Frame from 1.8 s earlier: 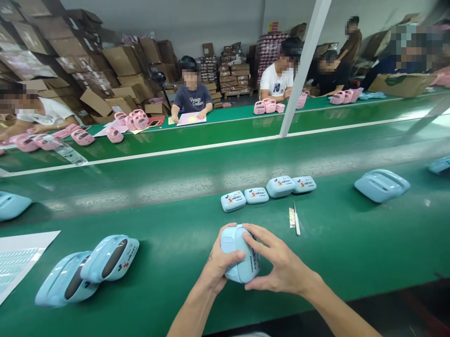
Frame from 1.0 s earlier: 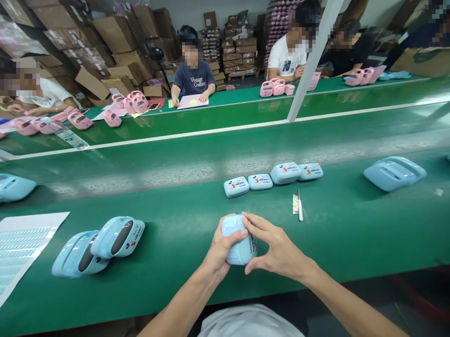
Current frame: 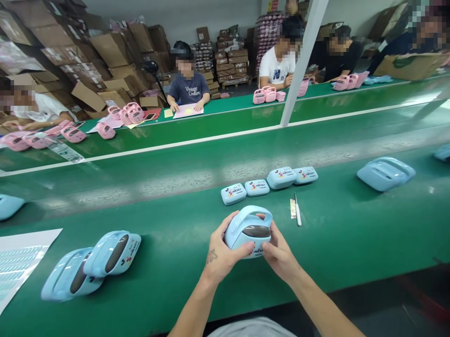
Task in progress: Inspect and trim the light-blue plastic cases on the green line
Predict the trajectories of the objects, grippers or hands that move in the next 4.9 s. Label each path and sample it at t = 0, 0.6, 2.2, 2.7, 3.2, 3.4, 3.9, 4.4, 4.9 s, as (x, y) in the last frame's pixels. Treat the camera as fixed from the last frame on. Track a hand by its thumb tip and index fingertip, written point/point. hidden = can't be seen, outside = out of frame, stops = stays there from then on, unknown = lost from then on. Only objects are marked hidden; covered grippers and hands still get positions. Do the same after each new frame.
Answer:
light-blue Mickey speaker case with handle: (248, 231) (239, 230) (240, 231) (206, 204) (176, 179) stops
light-blue Mickey speaker case with handle: (385, 173) (385, 173) (385, 173) (390, 159) (379, 177) (336, 198) (230, 243) (210, 242) (208, 241)
left hand: (253, 241)/(240, 213) (224, 229)/(231, 215) (244, 246)/(237, 221) unknown
right hand: (263, 243)/(256, 217) (243, 245)/(249, 213) (259, 216)/(243, 216) (363, 168)/(373, 157) (374, 169)/(370, 165) (334, 190)/(329, 189) (244, 206)/(239, 194) (237, 206)/(229, 192) (230, 212)/(227, 194)

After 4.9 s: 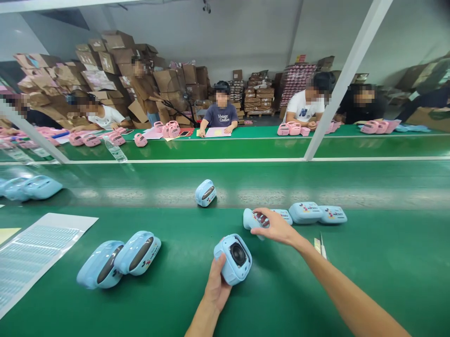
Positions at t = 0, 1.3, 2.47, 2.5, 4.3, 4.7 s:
light-blue Mickey speaker case with handle: (233, 259) (260, 255) (267, 264) (267, 264) hidden (312, 252)
light-blue Mickey front cover: (255, 221) (257, 253) (270, 267) (270, 268) hidden hidden
left hand: (224, 252)/(224, 239) (241, 247)/(251, 241) (261, 261)/(253, 238) (261, 261)/(252, 239) unknown
right hand: (252, 234)/(250, 216) (260, 287)/(260, 234) (261, 304)/(260, 249) (262, 303)/(259, 249) unknown

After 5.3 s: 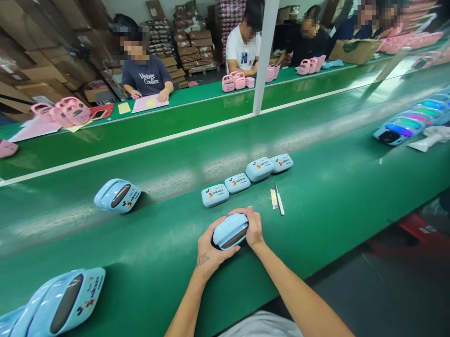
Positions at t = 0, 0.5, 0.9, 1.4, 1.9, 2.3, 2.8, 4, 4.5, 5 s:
light-blue Mickey speaker case with handle: (230, 231) (228, 231) (224, 239) (238, 248) (237, 247) (226, 240) (221, 246) hidden (192, 176) (192, 176)
light-blue Mickey speaker case with handle: (62, 301) (62, 301) (62, 301) (62, 301) (62, 301) (62, 301) (62, 301) (62, 301) (62, 301) (117, 292)
light-blue Mickey front cover: hidden hidden (230, 249) (251, 258) (250, 257) (227, 255) hidden hidden (189, 185) (189, 185)
light-blue Mickey front cover: (87, 299) (87, 299) (87, 299) (87, 299) (87, 299) (87, 299) (87, 299) (87, 299) (87, 299) (134, 288)
left hand: (236, 247)/(224, 220) (238, 246)/(225, 220) (227, 246)/(219, 223) (254, 267)/(226, 223) (253, 264)/(222, 223) (213, 241)/(215, 219) (195, 231)/(218, 228) (193, 255)/(198, 249) outside (52, 321)/(76, 311)
right hand: (249, 207)/(229, 217) (249, 209)/(230, 217) (248, 213)/(229, 213) (252, 211)/(235, 221) (252, 215)/(229, 227) (236, 236)/(234, 218) (222, 261)/(225, 224) unknown

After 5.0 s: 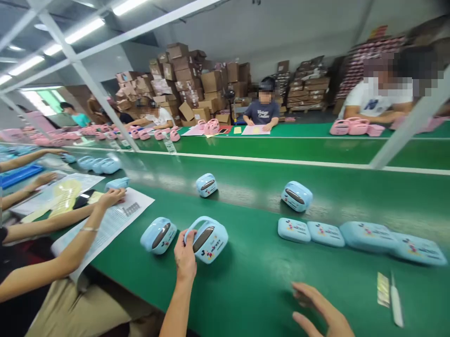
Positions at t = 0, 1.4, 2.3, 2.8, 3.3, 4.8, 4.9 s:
light-blue Mickey speaker case with handle: (207, 240) (284, 259) (280, 252) (270, 256) stops
light-blue Mickey front cover: (213, 246) (291, 269) (287, 260) (270, 259) (264, 258) (267, 264) (268, 263)
thin white-handled trimming tool: (396, 302) (396, 302) (396, 302) (396, 285) (328, 279) (304, 268) (306, 272)
left hand: (194, 228)/(194, 232) (273, 250)/(277, 235) (291, 279)/(266, 231) (274, 275)/(260, 239) (276, 285)/(276, 242) (269, 286)/(288, 262) (271, 287)/(289, 258)
right hand: (297, 311)/(291, 287) (314, 268)/(294, 250) (315, 277)/(298, 261) (396, 290)/(394, 290) (328, 280)/(310, 270) (290, 269)/(284, 274) (294, 270)/(290, 276)

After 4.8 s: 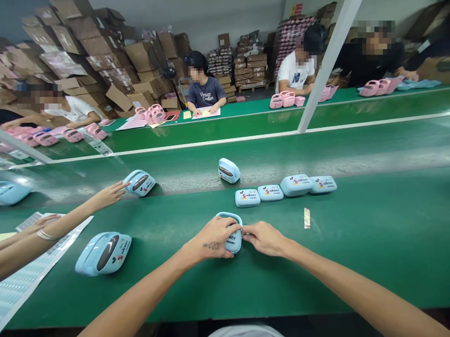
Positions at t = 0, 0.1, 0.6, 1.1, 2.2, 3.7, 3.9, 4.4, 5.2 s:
light-blue Mickey speaker case with handle: (228, 233) (228, 232) (225, 234) (238, 239) (242, 232) (240, 229) (220, 221) (212, 224) (202, 221)
light-blue Mickey front cover: (231, 239) (231, 238) (226, 239) (249, 242) (254, 236) (252, 236) (252, 234) (288, 205) (323, 206)
thin white-handled trimming tool: (247, 232) (250, 235) (288, 230) (288, 230) (288, 230) (288, 230) (288, 230) (288, 230) (303, 214)
left hand: (231, 258)/(243, 231) (232, 257)/(243, 227) (220, 254)/(218, 221) (239, 261)/(228, 218) (248, 247)/(234, 215) (247, 242)/(235, 212) (227, 231)/(214, 206) (205, 230)/(201, 212) (191, 228)/(196, 210)
right hand: (245, 236)/(241, 242) (248, 236)/(247, 242) (244, 242)/(245, 221) (247, 254)/(243, 221) (250, 249)/(246, 220) (248, 251)/(245, 218) (251, 250)/(250, 216) (283, 211)/(288, 190) (306, 219)/(297, 215)

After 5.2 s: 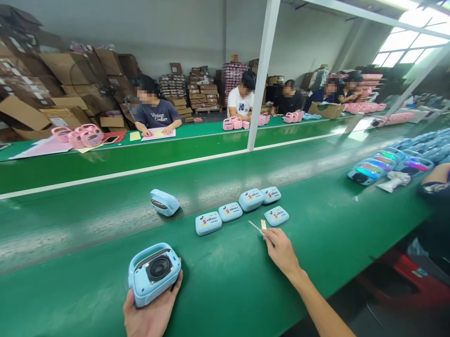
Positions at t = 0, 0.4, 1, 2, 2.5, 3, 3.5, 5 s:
light-blue Mickey speaker case with handle: (155, 273) (154, 273) (154, 275) (176, 274) (186, 282) (192, 287) (196, 288) (193, 296)
light-blue Mickey front cover: (208, 222) (208, 222) (206, 226) (206, 259) (193, 279) (198, 287) (202, 288) (196, 300)
thin white-handled trimming tool: (262, 232) (273, 230) (272, 244) stops
left hand: (137, 291)/(146, 260) (137, 290)/(147, 259) (127, 293)/(145, 264) (168, 281)/(168, 261) (183, 284)/(179, 256) (184, 288)/(184, 257) (190, 295)/(188, 257) (183, 303)/(187, 260)
right hand: (266, 235)/(258, 232) (272, 230)/(268, 226) (213, 237)/(204, 215) (208, 259)/(203, 242) (189, 301)/(193, 252) (210, 316)/(190, 265) (210, 321)/(192, 269) outside/(182, 282)

